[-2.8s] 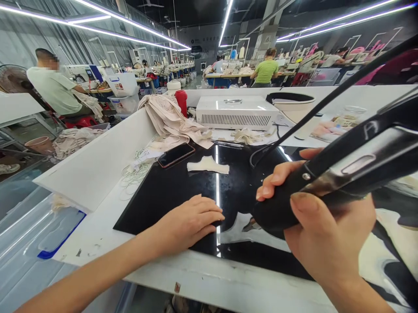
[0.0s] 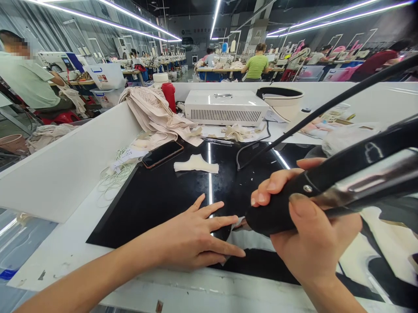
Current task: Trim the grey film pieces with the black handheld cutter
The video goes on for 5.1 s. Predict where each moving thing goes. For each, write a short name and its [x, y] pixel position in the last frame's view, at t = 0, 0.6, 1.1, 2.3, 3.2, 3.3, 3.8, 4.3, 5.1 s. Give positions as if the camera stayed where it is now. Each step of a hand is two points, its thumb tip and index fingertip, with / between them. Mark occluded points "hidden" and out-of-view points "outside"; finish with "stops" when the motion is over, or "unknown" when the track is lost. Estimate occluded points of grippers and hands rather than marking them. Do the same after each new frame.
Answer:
black handheld cutter: [340, 181] [333, 187] [321, 202] [383, 194] [379, 175] [376, 173] [333, 164] [341, 166] [378, 183]
grey film piece: [245, 237] [243, 238] [237, 239] [242, 232] [232, 225] stops
left hand: [227, 262]/[245, 257] [222, 262]/[241, 245] [221, 265]/[236, 240] [213, 245]/[219, 244] [243, 241]/[237, 212] [241, 244]/[237, 212] [240, 251]/[237, 214] stops
right hand: [285, 189]/[301, 166] [294, 188]/[311, 163] [289, 210]/[296, 178] [325, 198]/[335, 172] [305, 183]/[322, 172] [301, 183]/[319, 172] [280, 171]/[295, 167] [285, 174]/[299, 158] [306, 193]/[314, 170]

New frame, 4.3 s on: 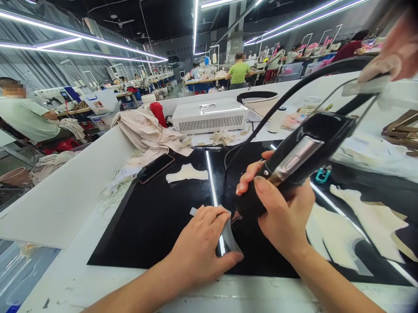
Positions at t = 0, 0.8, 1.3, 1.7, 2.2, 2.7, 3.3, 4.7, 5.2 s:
black handheld cutter: [294, 163] [317, 175] [306, 172] [304, 172] [333, 188] [339, 186] [386, 190] [335, 182] [321, 190]
grey film piece: [227, 233] [228, 233] [228, 234] [228, 234] [228, 232] [227, 230] [222, 221] [229, 242] [231, 240]
left hand: [240, 257]/[233, 219] [240, 258]/[235, 217] [242, 259]/[234, 220] [243, 259]/[235, 221] [240, 257]/[237, 217] [227, 237]/[232, 222] [249, 263]/[254, 258] [228, 247]/[236, 242] [228, 246]/[237, 241]
right hand: [252, 176]/[265, 160] [265, 191]/[275, 169] [261, 187]/[270, 165] [258, 186]/[271, 166] [277, 208]/[283, 178] [279, 202]/[290, 177] [314, 207]/[321, 179] [273, 204]/[281, 175] [266, 209]/[277, 180]

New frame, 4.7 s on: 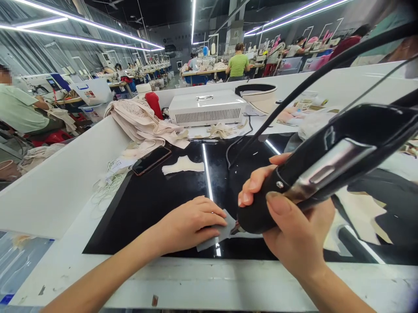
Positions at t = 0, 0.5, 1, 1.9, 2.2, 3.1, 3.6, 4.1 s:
black handheld cutter: [327, 167] [322, 174] [336, 164] [324, 176] [322, 183] [341, 161] [360, 158] [348, 161]
grey film piece: [223, 230] [225, 228] [230, 219] [227, 220] [225, 221] [235, 223] [238, 219] [239, 219]
left hand: [222, 234]/[230, 230] [222, 234]/[231, 229] [219, 252]/[232, 236] [219, 253]/[234, 235] [219, 253]/[232, 238] [234, 253]/[243, 228] [231, 251]/[242, 228] [228, 247]/[239, 229]
right hand: [267, 189]/[276, 163] [259, 194]/[271, 168] [272, 183]/[283, 159] [256, 197]/[268, 172] [256, 211]/[264, 178] [288, 176]/[305, 158] [295, 170]/[315, 153] [302, 168]/[317, 156]

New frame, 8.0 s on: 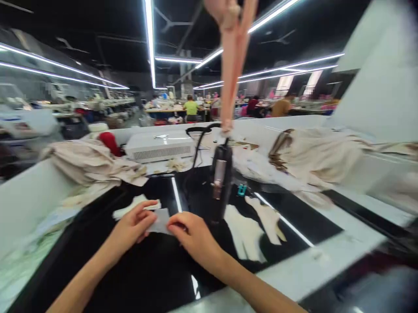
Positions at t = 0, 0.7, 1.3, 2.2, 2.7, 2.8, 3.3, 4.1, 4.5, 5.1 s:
grey film piece: [159, 221] [140, 203] [142, 206] hidden hidden hidden hidden hidden hidden hidden
grey film piece: hidden hidden hidden hidden [238, 224] [238, 224] [238, 224] [238, 224] [237, 227] [267, 184]
right hand: [168, 227]/[164, 232] [148, 198]/[147, 201] [150, 205]/[150, 207] [244, 248]/[236, 242] [251, 241]/[242, 243] [254, 240]/[247, 241] [240, 242]/[240, 252] [243, 242]/[240, 251] [242, 237]/[241, 248] [278, 185]/[272, 188]

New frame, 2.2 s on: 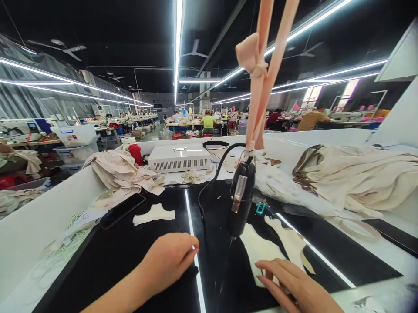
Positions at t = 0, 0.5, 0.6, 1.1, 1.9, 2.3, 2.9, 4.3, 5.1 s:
grey film piece: hidden [258, 247] [258, 247] [258, 247] [258, 247] [257, 250] [292, 205] [207, 284] [211, 305]
left hand: [194, 246]/[193, 254] [258, 291]/[257, 287] [258, 292]/[258, 288] [247, 277]/[247, 289] [243, 277]/[248, 280] [246, 283]/[253, 277] [247, 280]/[253, 277] [206, 262]/[196, 273] [209, 277]/[202, 280]
right hand: [266, 277]/[256, 268] [274, 269]/[264, 271] [279, 270]/[269, 270] [262, 269]/[261, 282] [264, 269]/[261, 280] [264, 264]/[262, 276] [306, 208]/[298, 210] [228, 289]/[229, 299] [220, 279]/[211, 283]

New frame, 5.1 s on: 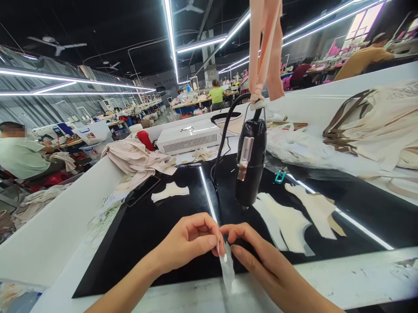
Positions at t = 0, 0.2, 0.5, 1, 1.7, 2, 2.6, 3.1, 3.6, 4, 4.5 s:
grey film piece: [227, 263] [216, 247] [214, 234] [218, 233] [215, 233] [215, 232] [217, 227] [209, 230] stops
pale translucent film piece: hidden hidden hidden [314, 204] [314, 204] [316, 204] [316, 202] [316, 197] [405, 183] [340, 222] [298, 248]
left hand: [222, 240]/[216, 243] [214, 219]/[212, 233] [208, 229]/[214, 233] [209, 238]/[215, 228] [204, 238]/[209, 227] [207, 238]/[211, 227] [231, 255]/[240, 250] [332, 239]/[334, 220] [322, 234]/[331, 226] [332, 242]/[324, 219] [299, 255]/[275, 259]
right hand: [234, 242]/[226, 245] [230, 240]/[230, 249] [230, 235]/[226, 242] [321, 217]/[314, 218] [325, 222]/[320, 226] [344, 203]/[339, 209] [336, 198]/[332, 207] [337, 199]/[331, 207] outside [350, 223]/[330, 231] [321, 233]/[281, 244]

